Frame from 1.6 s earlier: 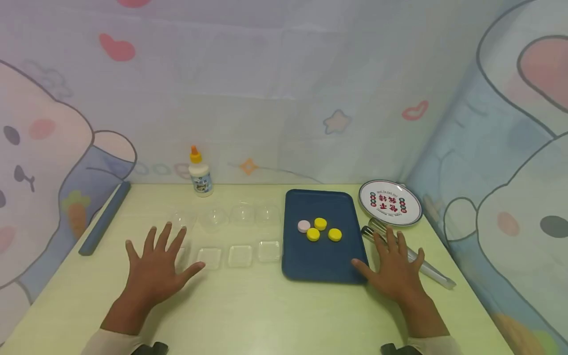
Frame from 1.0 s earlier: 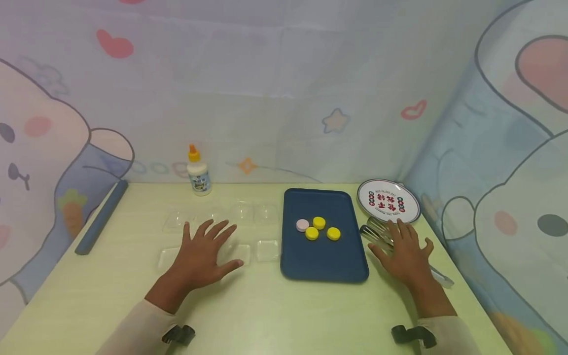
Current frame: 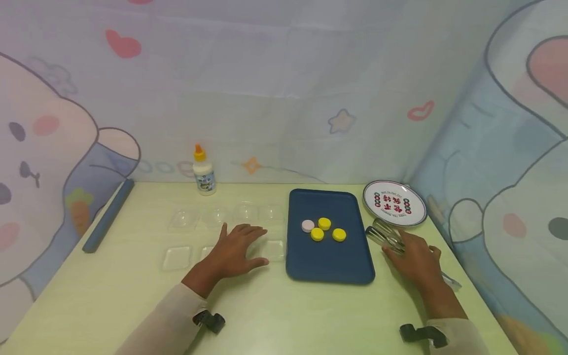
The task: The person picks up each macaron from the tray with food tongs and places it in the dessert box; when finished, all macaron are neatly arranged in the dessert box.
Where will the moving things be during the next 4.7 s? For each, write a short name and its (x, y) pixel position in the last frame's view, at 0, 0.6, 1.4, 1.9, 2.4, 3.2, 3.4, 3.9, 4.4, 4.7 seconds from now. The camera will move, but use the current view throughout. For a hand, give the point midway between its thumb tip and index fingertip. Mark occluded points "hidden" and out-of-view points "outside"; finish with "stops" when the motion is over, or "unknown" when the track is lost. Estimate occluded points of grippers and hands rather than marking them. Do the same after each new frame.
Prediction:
metal food tongs: (413, 254) (413, 255) (405, 248) (391, 247) (384, 251) (384, 250) (384, 251) (380, 248) (364, 247) (353, 245)
yellow macaron: (339, 235) (339, 235) (339, 235) (339, 235) (339, 235) (338, 234) (338, 234) (334, 232) (317, 233) (306, 234)
right hand: (382, 234) (385, 238) (375, 229) (361, 233) (356, 236) (355, 238) (355, 238) (351, 236) (336, 236) (326, 237)

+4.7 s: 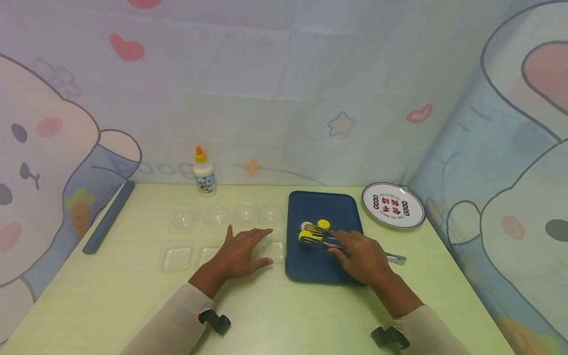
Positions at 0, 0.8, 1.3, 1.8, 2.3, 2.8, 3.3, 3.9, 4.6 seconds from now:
metal food tongs: (352, 247) (325, 248) (318, 245) (315, 243) (313, 241) (312, 239) (312, 238) (316, 238) (337, 236)
yellow macaron: (305, 236) (279, 245) (274, 246) (272, 247) stops
right hand: (325, 238) (299, 243) (294, 243) (290, 243) (289, 243) (288, 243) (290, 242) (292, 239) (311, 235)

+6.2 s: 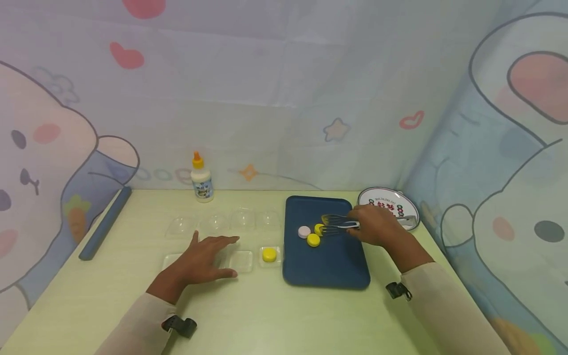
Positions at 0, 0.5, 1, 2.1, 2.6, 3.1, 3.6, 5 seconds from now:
metal food tongs: (367, 223) (365, 222) (363, 221) (354, 219) (337, 220) (316, 223) (297, 227) (274, 237)
yellow macaron: (319, 229) (319, 229) (320, 229) (306, 224) (289, 228) (268, 234) (252, 240) (238, 256)
right hand: (342, 224) (340, 223) (339, 224) (329, 221) (313, 224) (295, 229) (278, 233) (264, 245)

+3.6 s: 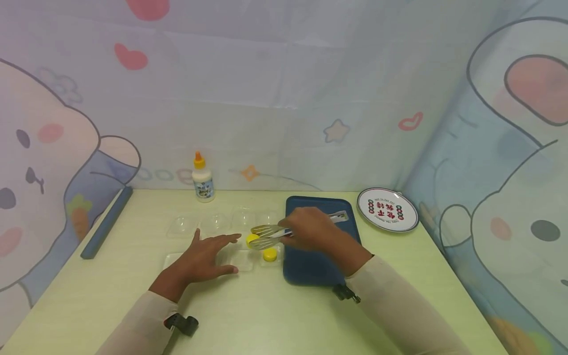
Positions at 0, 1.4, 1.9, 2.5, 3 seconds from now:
metal food tongs: (298, 227) (275, 236) (275, 236) (288, 229) (316, 228)
yellow macaron: (253, 240) (239, 256) stops
left hand: (240, 247) (240, 247) (241, 247) (233, 242) (217, 249)
right hand: (279, 233) (265, 245) (265, 244) (271, 235) (295, 228)

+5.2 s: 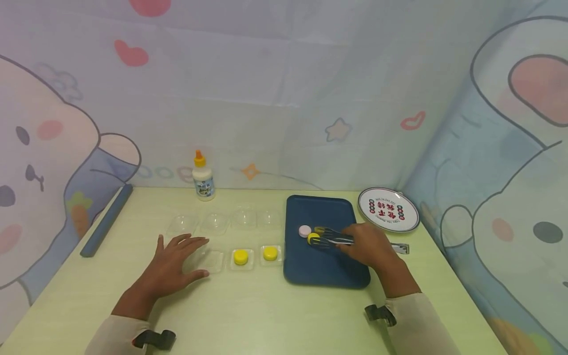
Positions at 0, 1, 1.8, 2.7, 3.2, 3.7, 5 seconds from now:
metal food tongs: (359, 243) (361, 243) (350, 234) (306, 232) (279, 234) (260, 238) (247, 239)
yellow macaron: (313, 239) (314, 239) (301, 233) (258, 234) (232, 240) (214, 248) (208, 257)
right hand: (334, 237) (336, 238) (324, 232) (285, 231) (260, 235) (246, 244) (235, 247)

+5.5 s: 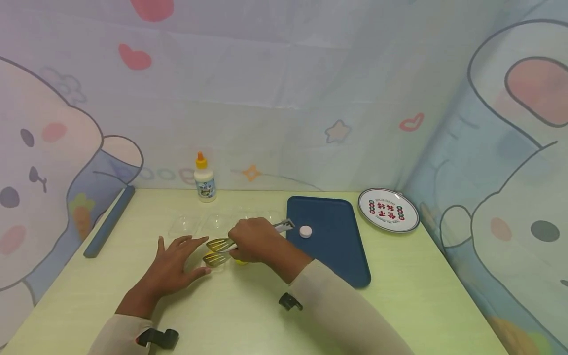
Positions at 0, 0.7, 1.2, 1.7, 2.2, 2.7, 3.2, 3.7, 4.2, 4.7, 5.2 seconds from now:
metal food tongs: (248, 239) (266, 235) (287, 232) (311, 226) (332, 228) (343, 227) (350, 227) (348, 226) (346, 228) (341, 227) (329, 225)
pink macaron: (305, 232) (305, 232) (305, 232) (305, 232) (305, 232) (305, 232) (305, 232) (305, 232) (305, 233) (298, 230) (284, 229)
left hand: (212, 248) (183, 250) stops
right hand: (237, 246) (251, 239) (268, 232) (289, 225) (308, 224) (318, 224) (325, 224) (324, 226) (323, 227) (318, 225) (305, 223)

